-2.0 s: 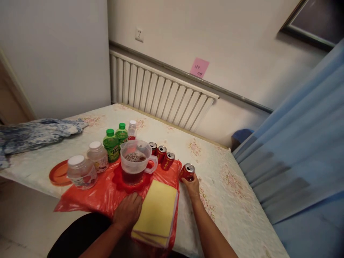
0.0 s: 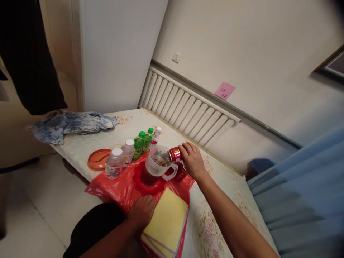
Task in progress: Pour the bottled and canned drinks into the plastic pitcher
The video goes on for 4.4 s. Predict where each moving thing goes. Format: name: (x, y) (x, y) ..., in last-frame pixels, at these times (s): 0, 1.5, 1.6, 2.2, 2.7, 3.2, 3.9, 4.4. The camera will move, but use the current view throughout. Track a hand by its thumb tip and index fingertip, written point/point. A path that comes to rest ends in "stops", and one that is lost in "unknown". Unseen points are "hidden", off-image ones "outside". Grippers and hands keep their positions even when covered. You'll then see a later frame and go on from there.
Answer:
red drink can: (177, 154) (176, 154) (176, 155) (196, 172) (188, 181) stops
left hand: (152, 205)/(152, 207) (152, 205)/(153, 207) (152, 205)/(153, 207) (153, 204)/(152, 208) (153, 204)/(152, 208) (155, 202)/(153, 206) (182, 196)/(179, 213) (180, 198)/(175, 213)
right hand: (183, 154)/(178, 146) (183, 154)/(178, 146) (182, 154)/(179, 146) (191, 177)/(197, 170) (183, 185)/(188, 181) (197, 217)/(196, 212) (211, 214)/(203, 231) (207, 217)/(201, 234)

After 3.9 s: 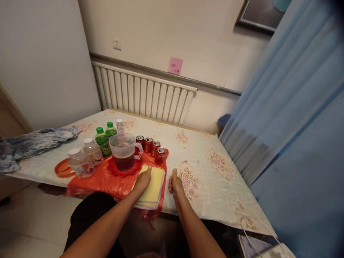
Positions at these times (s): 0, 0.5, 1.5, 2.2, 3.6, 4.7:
left hand: (149, 166)/(151, 179) (150, 168)/(151, 180) (146, 173)/(148, 183) (151, 173)/(150, 176) (146, 174)/(146, 174) (147, 171)/(148, 164)
right hand: (175, 169)/(170, 181) (174, 172)/(170, 184) (166, 177)/(163, 188) (163, 176)/(163, 184) (159, 158)/(166, 152) (151, 159)/(156, 152)

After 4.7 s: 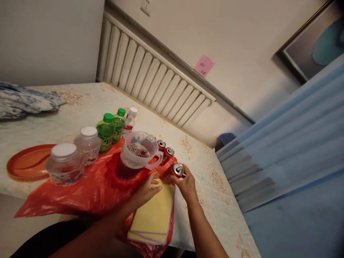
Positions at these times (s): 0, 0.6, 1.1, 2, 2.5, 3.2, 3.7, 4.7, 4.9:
red drink can: (174, 173) (166, 184) (165, 183) (164, 185) (164, 185) (163, 186) (163, 190) (159, 192) (157, 193)
left hand: (160, 187)/(158, 175) (161, 198)/(166, 176) (163, 197)/(165, 178) unknown
right hand: (172, 176)/(176, 165) (167, 191)/(171, 171) (164, 191)/(173, 170) (164, 192)/(172, 171) (164, 193)/(171, 172) (166, 192)/(170, 174) (171, 183)/(170, 184) (167, 158)/(162, 158) (161, 154)/(154, 162)

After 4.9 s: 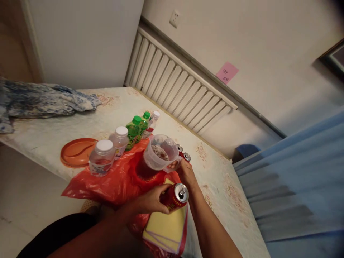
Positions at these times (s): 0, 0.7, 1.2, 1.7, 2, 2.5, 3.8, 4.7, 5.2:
red drink can: (175, 196) (174, 198) (167, 177) (162, 167) stops
clear plastic pitcher: (157, 157) (166, 149) (200, 152) (204, 170) (200, 180) (199, 183) (194, 183) stops
left hand: (169, 214)/(179, 189) (166, 216)/(177, 189) (160, 191)/(167, 169) (157, 180)/(163, 163) (157, 179)/(163, 162) (158, 180)/(164, 163) (158, 180)/(162, 161) stops
right hand: (182, 159)/(174, 165) (191, 144)/(193, 155) (230, 143)/(235, 154) (233, 158)/(240, 171) (227, 165)/(233, 180) (222, 168)/(229, 183) (215, 166)/(224, 181) stops

